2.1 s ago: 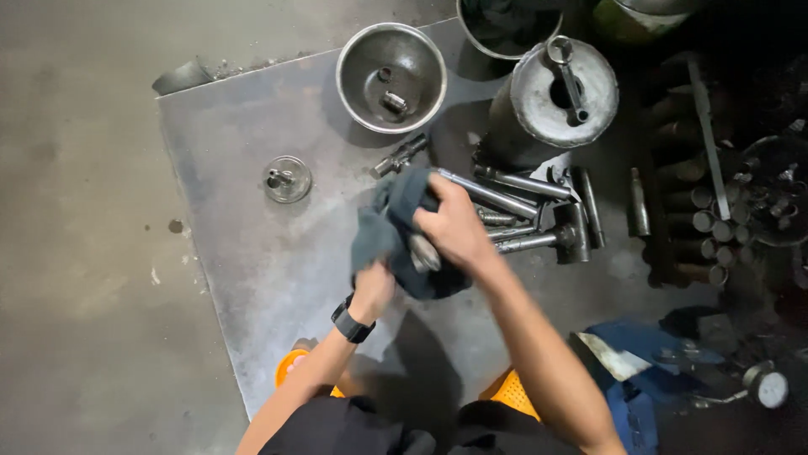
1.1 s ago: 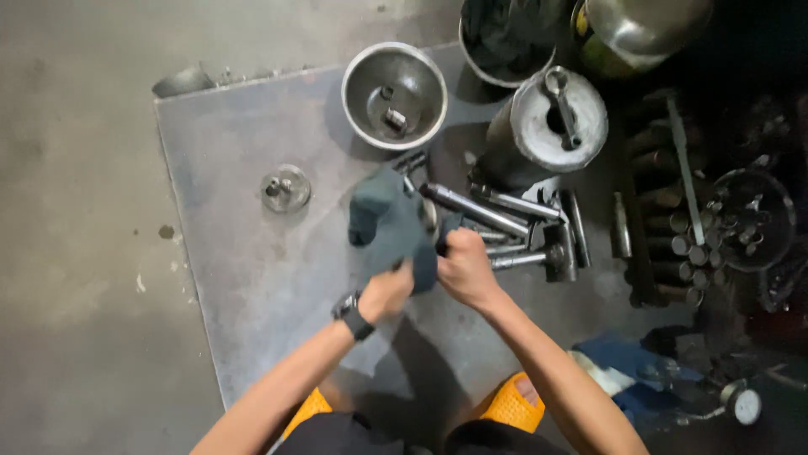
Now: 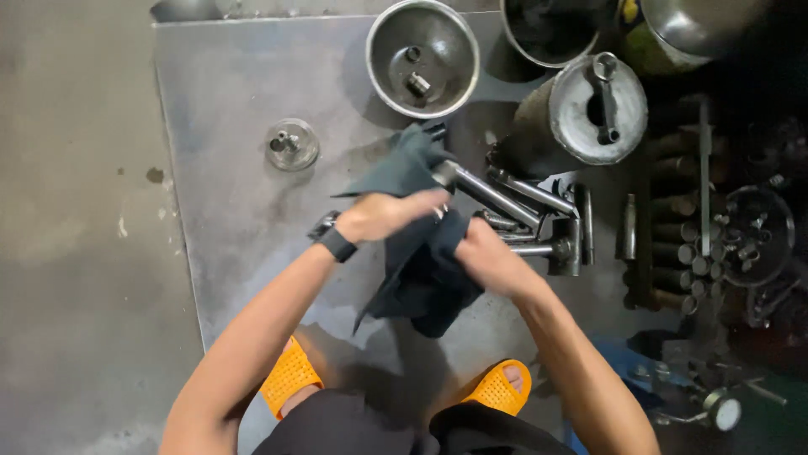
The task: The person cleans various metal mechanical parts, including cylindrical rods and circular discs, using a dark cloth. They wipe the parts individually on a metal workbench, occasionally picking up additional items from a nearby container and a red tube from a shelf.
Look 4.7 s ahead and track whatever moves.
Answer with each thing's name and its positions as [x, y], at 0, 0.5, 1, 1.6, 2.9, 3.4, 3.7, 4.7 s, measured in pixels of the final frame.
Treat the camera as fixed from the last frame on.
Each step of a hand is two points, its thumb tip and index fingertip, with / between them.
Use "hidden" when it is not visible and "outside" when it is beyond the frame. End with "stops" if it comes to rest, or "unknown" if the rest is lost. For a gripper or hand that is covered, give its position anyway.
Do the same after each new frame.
dark grey-green cloth: [417, 234] [394, 185] [433, 215] [397, 201] [393, 202] [383, 209] [379, 206] [422, 213]
steel crankshaft half (disc with shaft): [439, 209] [441, 187] [404, 185] [410, 184] [397, 200] [426, 208] [414, 208] [485, 72]
left hand: [443, 203]/[444, 172] [377, 156]/[400, 146] [377, 205]/[387, 189] [419, 194]/[411, 159] [387, 202]/[391, 182] [436, 210]/[431, 195] [412, 204]/[410, 214] [417, 189]/[442, 199]
right hand: [447, 243]/[438, 243] [450, 224]/[432, 197] [475, 222]/[473, 210] [433, 210]/[417, 220] [405, 254]/[423, 219] [440, 232]/[440, 196] [436, 266]/[432, 217] [459, 113]/[453, 100]

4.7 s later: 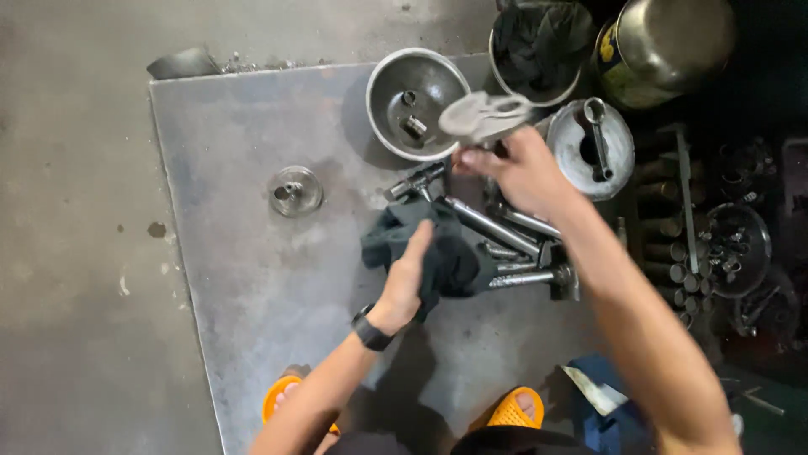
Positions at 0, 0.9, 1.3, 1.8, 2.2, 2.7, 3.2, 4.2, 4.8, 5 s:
dark grey-green cloth: [429, 250] [397, 253] [402, 260] [394, 256] [370, 258] [386, 246] [442, 251] [403, 272] [416, 265] [405, 279]
steel crankshaft half (disc with shaft): [485, 120] [413, 111] stops
steel crankshaft half (disc with shaft): [294, 191] [294, 191] [300, 182] [434, 207] [400, 222] [336, 205] [394, 213] [410, 234] [430, 249] [409, 229]
left hand: [424, 229]/[447, 234] [356, 233]/[357, 230] [329, 277]/[336, 273] [364, 241]/[383, 227] [369, 236]/[387, 226] [312, 226]/[342, 201] [368, 221]/[373, 196] [409, 275]/[400, 244] [410, 270]/[413, 266] [403, 266]/[404, 246]
right hand: [464, 159]/[456, 147] [348, 141]/[349, 135] [296, 185]/[296, 172] [437, 208]/[443, 196] [425, 250]/[427, 229] [481, 256]/[485, 246] [535, 238]/[515, 227] [450, 248]/[447, 218] [443, 245]/[433, 221] [445, 262]/[445, 232]

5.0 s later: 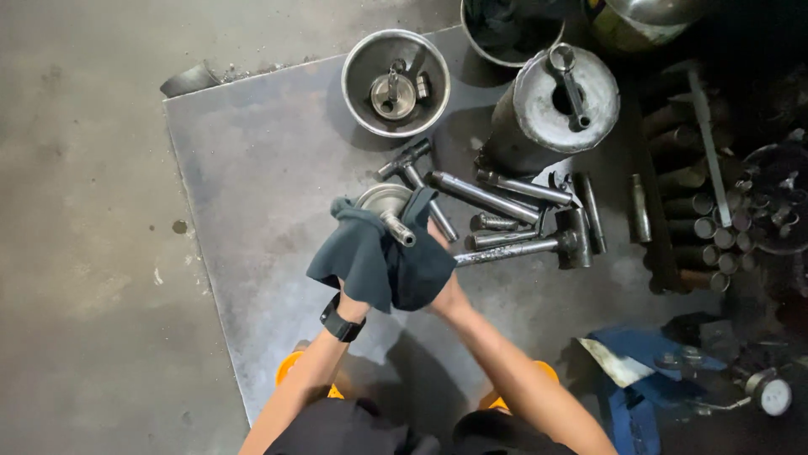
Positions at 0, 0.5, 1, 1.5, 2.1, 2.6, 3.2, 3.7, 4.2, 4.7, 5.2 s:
dark grey-green cloth: [381, 257] [386, 247] [391, 239] [390, 244] [393, 254] [380, 252] [399, 244] [385, 233] stops
steel crankshaft half (disc with shaft): [386, 210] [408, 217] [409, 235] [418, 240] [397, 213] [378, 204] [400, 214] [423, 222] [432, 227] [447, 226] [443, 204]
left hand: [388, 247]/[388, 227] [376, 248]/[384, 248] [388, 248]/[388, 224] [394, 246]/[393, 224] [346, 231]/[346, 218] [380, 247]/[379, 234] [399, 230]/[397, 208] [413, 243]/[414, 225] [415, 262]/[419, 249] [416, 249]/[413, 244] [427, 244]/[419, 236]
right hand: [404, 234]/[404, 205] [421, 235]/[428, 216] [409, 203]/[402, 200] [397, 221]/[395, 206] [412, 245]/[418, 231] [413, 241]/[434, 223] [502, 212]/[486, 202] [433, 234]/[423, 232] [430, 250]/[423, 247] [435, 253]/[428, 238] [444, 230]/[458, 225]

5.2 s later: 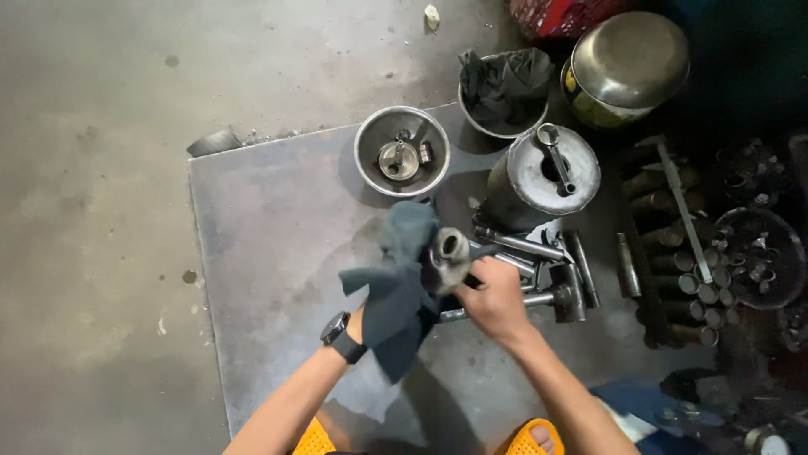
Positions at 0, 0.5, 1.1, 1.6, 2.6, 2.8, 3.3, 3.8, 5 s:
dark grey-green cloth: [398, 288] [404, 294] [385, 285] [419, 282] [388, 298] [381, 296] [376, 297] [380, 286] [394, 307]
steel crankshaft half (disc with shaft): [448, 259] [429, 263] [425, 265] [384, 256] [398, 265] [391, 260] [388, 258] [374, 257] [426, 299]
left hand: [435, 296]/[428, 289] [421, 275]/[415, 265] [427, 273]/[415, 257] [392, 268]/[375, 249] [400, 301]/[391, 294] [416, 292]/[406, 291] [404, 302]/[401, 296] [399, 289]/[392, 280] [428, 304]/[424, 285]
right hand: [449, 283]/[462, 278] [428, 292]/[434, 290] [420, 296]/[418, 297] [510, 264]/[509, 287] [428, 273]/[420, 259] [419, 281]/[412, 271] [408, 300]/[404, 310] [394, 347]/[407, 282] [442, 332]/[446, 281]

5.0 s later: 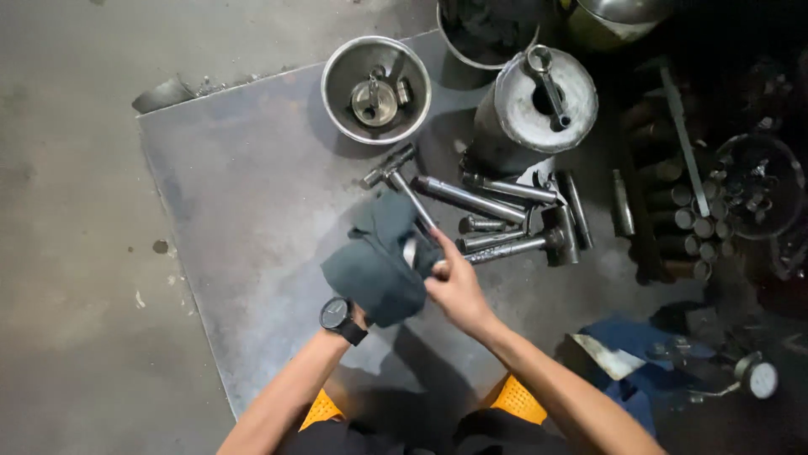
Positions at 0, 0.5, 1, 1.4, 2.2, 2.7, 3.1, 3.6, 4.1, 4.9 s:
dark grey-green cloth: [379, 263] [352, 248] [406, 254] [382, 254] [366, 252] [376, 265] [377, 205] [499, 90] outside hidden
steel crankshaft half (disc with shaft): [412, 253] [369, 223] [445, 125] [387, 85] [360, 102] [370, 97] [370, 97] [370, 97] [370, 97] hidden
left hand: [414, 257]/[409, 239] [354, 234]/[344, 206] [408, 233]/[416, 222] [354, 237]/[367, 237] [344, 248]/[346, 246] [362, 256]/[373, 256] [356, 198]/[376, 189] [483, 83]/[461, 2] [343, 161]/[323, 119] outside
right hand: [430, 285]/[433, 232] [449, 265]/[479, 216] [441, 132]/[416, 122] [391, 70]/[399, 85] [365, 103]/[366, 106] [399, 240]/[397, 226] [417, 219]/[406, 187] [490, 89]/[487, 71] outside outside

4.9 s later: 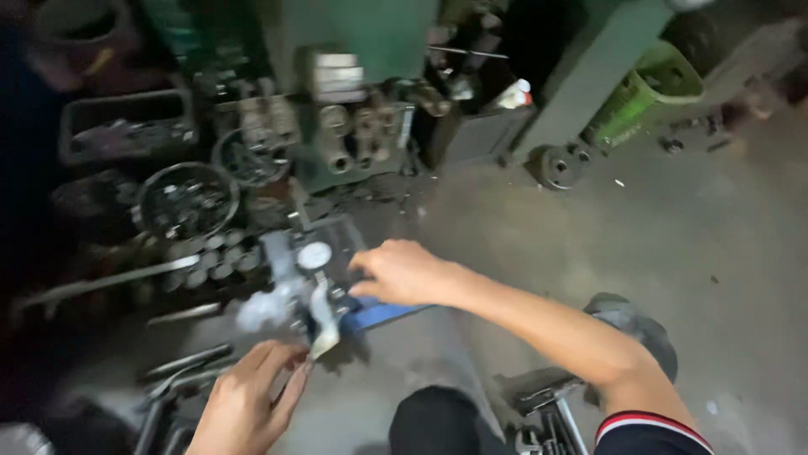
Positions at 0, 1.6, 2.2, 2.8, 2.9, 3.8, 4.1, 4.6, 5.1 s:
red plastic tube with white label: [518, 91] [570, 68] [590, 141] [536, 164] [524, 156] [561, 187] [564, 191] [569, 195] [591, 90]
red tube cap: [523, 85] [593, 51] [572, 92] [541, 196] [523, 199] [559, 166] [563, 176] [566, 189] [615, 94]
small steel cylindrical pin: hidden hidden hidden hidden hidden [534, 156] [531, 184] [545, 226] hidden
right hand: [352, 298]/[354, 275] [588, 57]/[601, 53] [593, 52]/[587, 66] [499, 162]/[480, 184] [482, 168]/[466, 187] [564, 144]/[533, 156] [545, 176]/[525, 183] [537, 201]/[525, 194] [596, 90]/[608, 89]

